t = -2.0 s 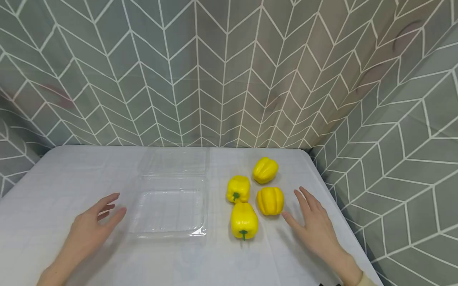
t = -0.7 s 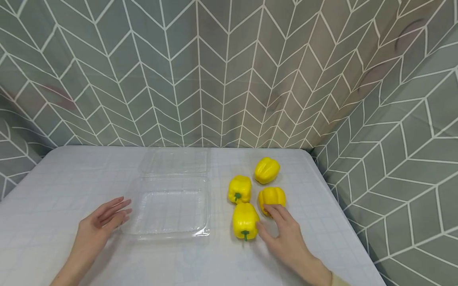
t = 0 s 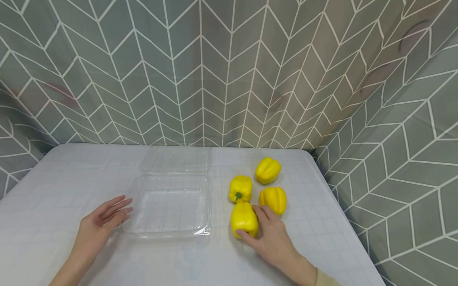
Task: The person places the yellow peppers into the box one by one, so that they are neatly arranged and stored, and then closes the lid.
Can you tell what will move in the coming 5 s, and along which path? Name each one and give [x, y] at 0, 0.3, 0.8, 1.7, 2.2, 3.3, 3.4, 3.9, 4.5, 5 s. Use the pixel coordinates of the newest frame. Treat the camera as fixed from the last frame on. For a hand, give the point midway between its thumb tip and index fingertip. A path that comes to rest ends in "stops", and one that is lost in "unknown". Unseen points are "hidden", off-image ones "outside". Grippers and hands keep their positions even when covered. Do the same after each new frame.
yellow bell pepper: [244, 220] [244, 220] [244, 220] [242, 219] [240, 218] [236, 211] [236, 210] [231, 204] [217, 198] [207, 196]
right hand: [243, 221] [240, 223] [238, 224] [240, 226] [241, 224] [243, 214] [241, 212] [238, 206] [224, 199] [214, 195]

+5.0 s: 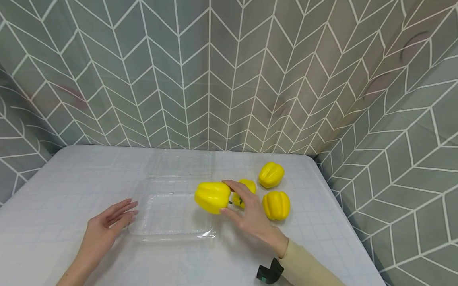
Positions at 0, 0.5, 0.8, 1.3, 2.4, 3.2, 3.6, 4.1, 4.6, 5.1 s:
yellow bell pepper: [213, 197] [205, 196] [202, 196] [197, 197] [194, 200] [193, 198] stops
right hand: [219, 197] [212, 195] [208, 195] [203, 197] [198, 200] [199, 197] [201, 195] stops

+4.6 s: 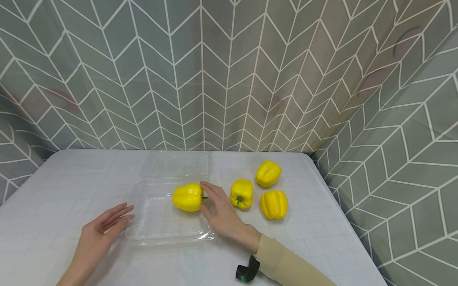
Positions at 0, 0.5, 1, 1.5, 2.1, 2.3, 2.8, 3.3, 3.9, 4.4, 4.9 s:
right hand: [198, 196] [199, 197] [203, 195] [212, 196] [230, 195] [238, 195] [255, 194] [271, 194] [283, 194] [284, 198] [282, 201]

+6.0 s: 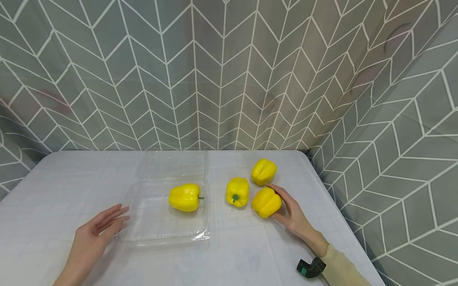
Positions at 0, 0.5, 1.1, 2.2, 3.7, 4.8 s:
right hand: [269, 201] [267, 202] [267, 203] [265, 204] [265, 205] [258, 203]

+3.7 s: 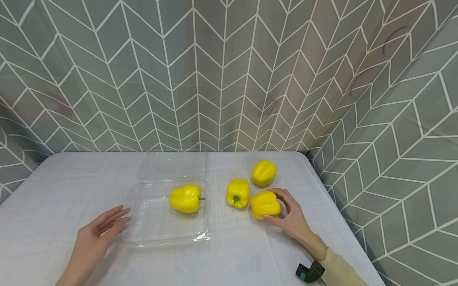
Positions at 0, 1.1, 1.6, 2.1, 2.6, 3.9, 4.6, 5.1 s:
yellow bell pepper: [265, 205] [258, 205] [253, 203] [247, 202] [232, 203] [186, 207] [161, 208] [152, 207]
right hand: [265, 206] [259, 204] [254, 204] [248, 202] [232, 205] [183, 206] [158, 208] [147, 205]

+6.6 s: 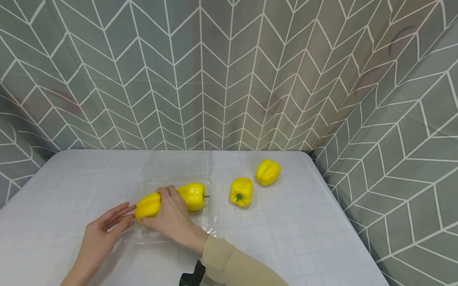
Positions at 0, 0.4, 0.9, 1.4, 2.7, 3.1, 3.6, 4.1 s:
right hand: [145, 207] [146, 207] [148, 203] [151, 198] [154, 190] [157, 195] [174, 195] [200, 188]

